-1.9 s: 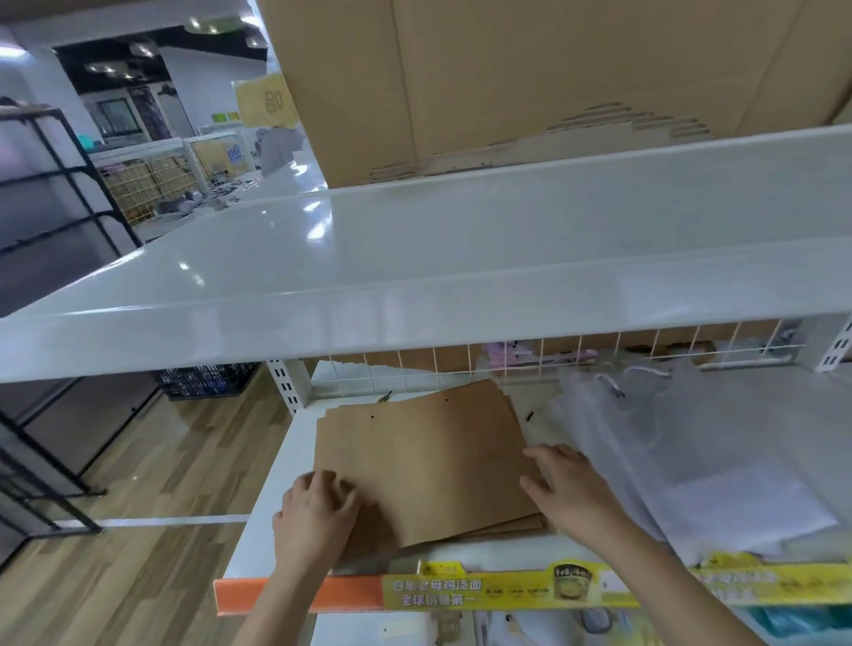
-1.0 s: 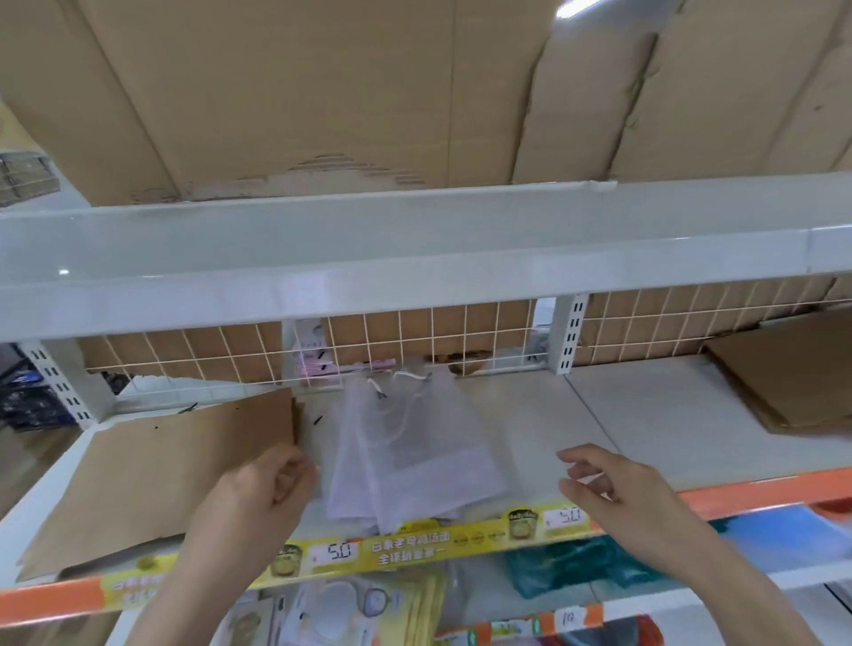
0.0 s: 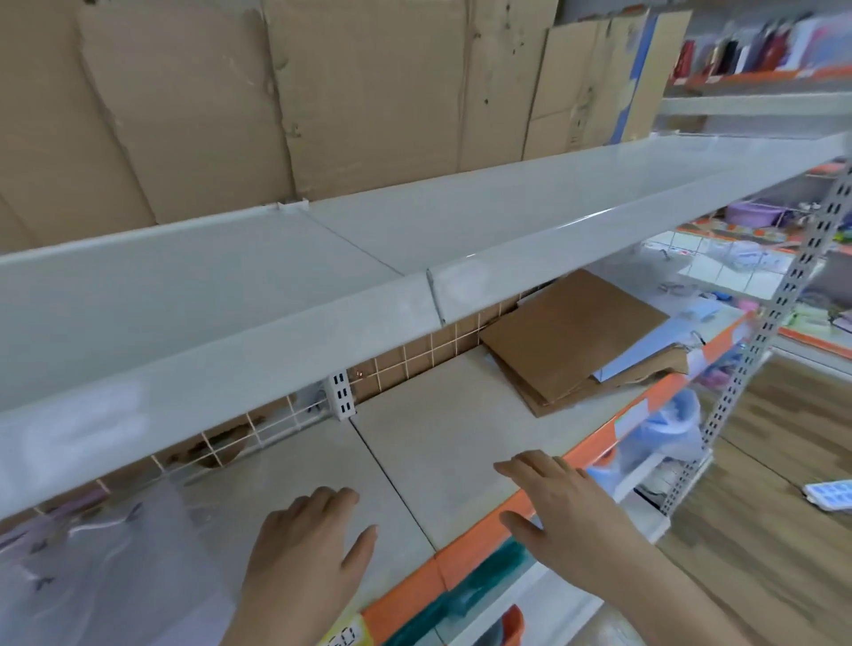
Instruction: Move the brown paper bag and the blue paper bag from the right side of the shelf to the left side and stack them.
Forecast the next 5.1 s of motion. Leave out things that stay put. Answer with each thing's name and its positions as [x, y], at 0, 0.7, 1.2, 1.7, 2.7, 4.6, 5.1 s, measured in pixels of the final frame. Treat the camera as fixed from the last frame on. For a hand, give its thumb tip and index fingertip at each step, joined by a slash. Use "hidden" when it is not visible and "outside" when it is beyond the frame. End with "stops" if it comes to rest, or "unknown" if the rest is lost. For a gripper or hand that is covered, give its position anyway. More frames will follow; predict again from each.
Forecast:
brown paper bag: [572, 330] [572, 330] [572, 330] [568, 334] [590, 364] hidden hidden
blue paper bag: [646, 349] [646, 349] [646, 349] [646, 349] [635, 294] [395, 461] [353, 497]
left hand: [378, 510]/[367, 476] [584, 419]/[553, 403] [580, 363]/[545, 365] [572, 357]/[514, 359] [585, 411]/[591, 385] unknown
right hand: [494, 499]/[484, 447] [676, 404]/[648, 374] [690, 325]/[671, 303] [662, 330]/[666, 313] [671, 308]/[652, 292] [458, 453]/[442, 430] [417, 497]/[431, 468]

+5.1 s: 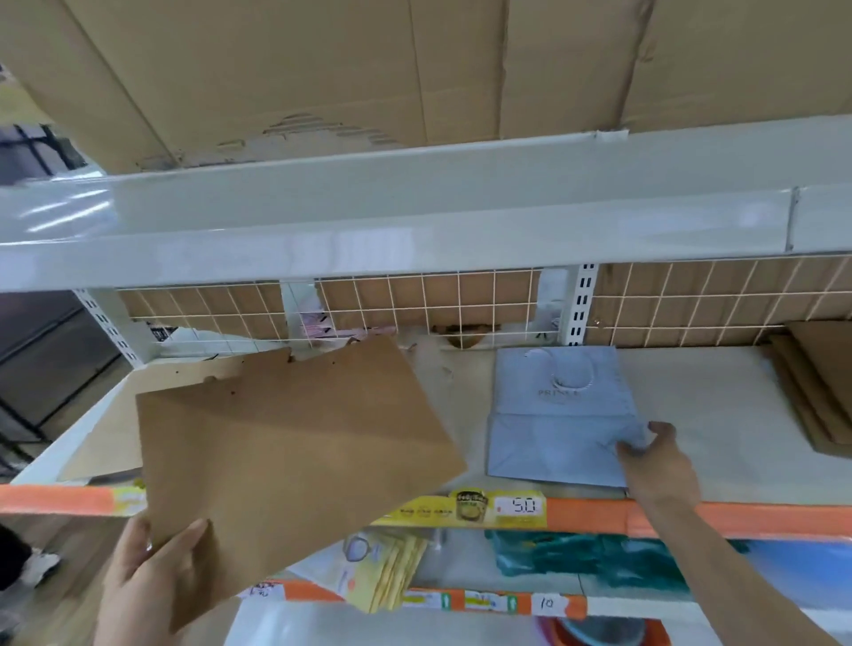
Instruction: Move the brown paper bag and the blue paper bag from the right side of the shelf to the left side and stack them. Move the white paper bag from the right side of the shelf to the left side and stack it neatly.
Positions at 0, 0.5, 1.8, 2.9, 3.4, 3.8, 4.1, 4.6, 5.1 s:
brown paper bag: hidden [279, 419] [225, 415] [223, 400] stops
right hand: [626, 445]/[649, 430] [595, 445]/[594, 429] [280, 433]/[280, 420] [419, 437]/[416, 413] [653, 496]/[645, 464] outside outside outside outside

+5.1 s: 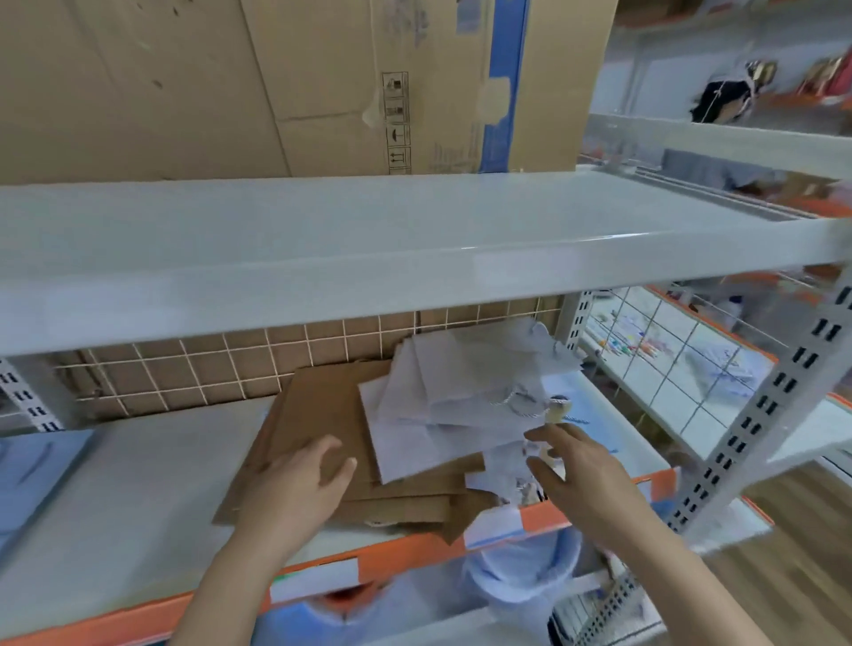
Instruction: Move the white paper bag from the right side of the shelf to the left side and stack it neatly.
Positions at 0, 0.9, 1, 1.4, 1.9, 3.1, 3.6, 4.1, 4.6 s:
translucent white bag: [413, 397] [422, 393] [420, 393] [414, 389] [403, 422] [199, 491] outside outside outside
translucent white bag: [482, 362] [483, 370] [479, 373] [515, 375] [492, 393] [473, 428] [440, 424] [212, 536] [70, 517]
left hand: [354, 452]/[346, 439] [436, 414]/[370, 389] [427, 403]/[371, 383] [371, 402]/[377, 404] [392, 436]/[391, 428] [148, 548]/[129, 521] outside outside outside
right hand: [527, 453]/[522, 431] [530, 365]/[571, 356] [536, 369]/[558, 360] [584, 349]/[591, 344] [536, 376]/[547, 366] [521, 430]/[527, 400] [480, 472]/[488, 439] [249, 560]/[231, 567] [98, 514]/[92, 507]

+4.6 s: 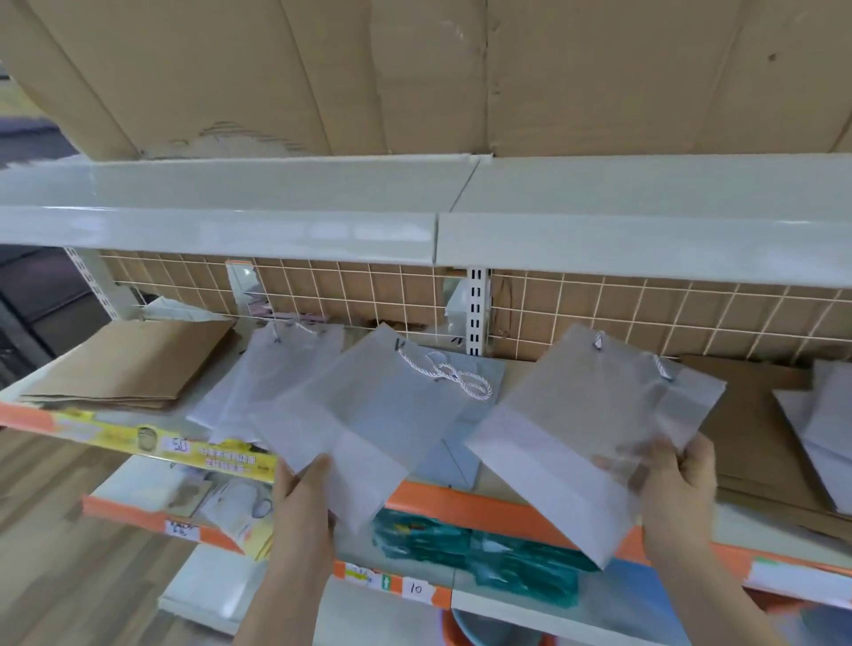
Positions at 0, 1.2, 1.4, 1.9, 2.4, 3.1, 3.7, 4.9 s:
translucent white bag: [366, 420] [284, 368] [281, 361] [252, 361] [252, 354] [252, 354] [252, 354] hidden
translucent white bag: [592, 433] [380, 401] [336, 392] [307, 391] [303, 387] [314, 362] stops
left hand: [327, 459]/[315, 431] [243, 387]/[226, 390] [251, 379]/[233, 377] [257, 381]/[231, 364] [252, 380]/[267, 365] [266, 372]/[276, 368] [387, 413]/[391, 416] [766, 429]/[755, 431]
right hand: [660, 441]/[658, 433] [401, 388]/[415, 380] [355, 375]/[369, 362] [316, 385]/[344, 370] [316, 388]/[324, 383] [337, 397]/[347, 381] [517, 477]/[531, 447] outside

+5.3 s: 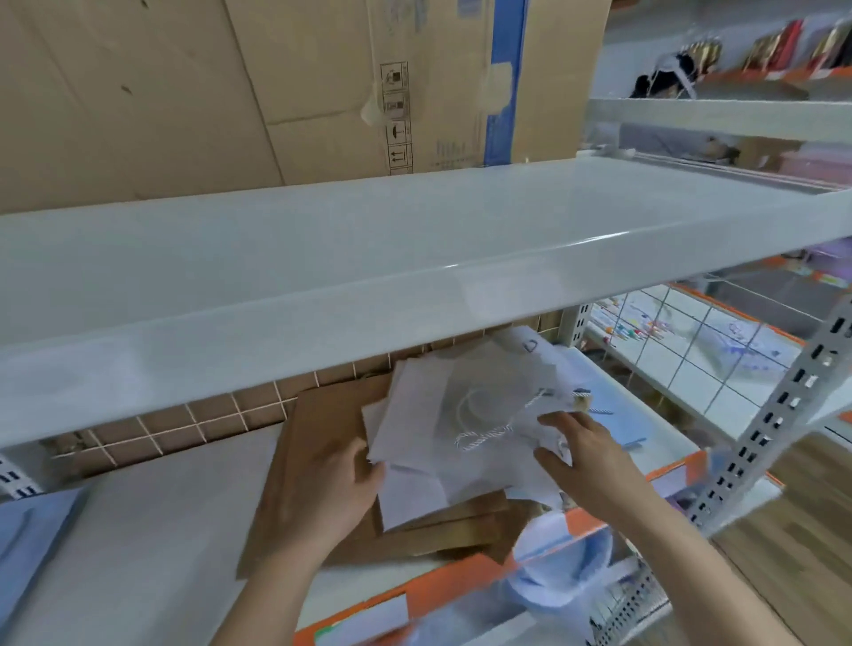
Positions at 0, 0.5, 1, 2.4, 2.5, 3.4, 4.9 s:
translucent white bag: [459, 416] [480, 418] [477, 467] [300, 509] [279, 517] [389, 493] outside
translucent white bag: hidden hidden [449, 372] [489, 372] [485, 367] [594, 320] outside
left hand: [385, 453]/[374, 439] [441, 435]/[386, 423] [450, 421]/[400, 386] [229, 534]/[211, 495] [200, 546]/[182, 506] [325, 507]/[312, 455] outside
right hand: [536, 445]/[537, 413] [540, 427]/[557, 366] [549, 397]/[544, 404] [556, 363]/[546, 335] [551, 357]/[544, 327] [614, 338]/[611, 303] [98, 640]/[82, 636]

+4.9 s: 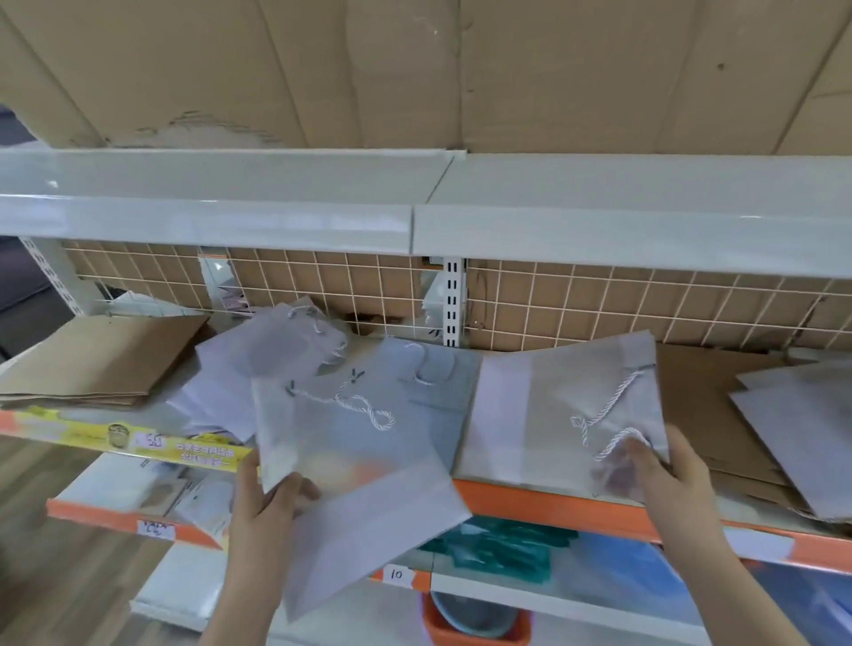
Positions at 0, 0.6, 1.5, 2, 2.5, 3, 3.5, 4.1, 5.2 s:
translucent white bag: [353, 480] [249, 396] [238, 375] [210, 365] [210, 352] [210, 352] [210, 352] hidden hidden
translucent white bag: [566, 416] [449, 356] [312, 361] [281, 381] [277, 378] [282, 370] [282, 370] [282, 370] hidden
translucent white bag: hidden hidden hidden hidden hidden outside outside outside [620, 461]
left hand: [298, 482]/[289, 452] [208, 414]/[187, 391] [233, 369]/[243, 352] [230, 380]/[225, 342] [221, 368]/[232, 355] [226, 358]/[240, 348] [289, 393]/[299, 381] [475, 443]/[482, 409] [685, 478]/[632, 409]
right hand: [628, 438]/[617, 431] [494, 364]/[488, 362] [342, 362]/[344, 355] [293, 370]/[315, 346] [290, 376]/[306, 357] [310, 402]/[338, 371] [425, 476]/[454, 436] [673, 583]/[690, 528] outside

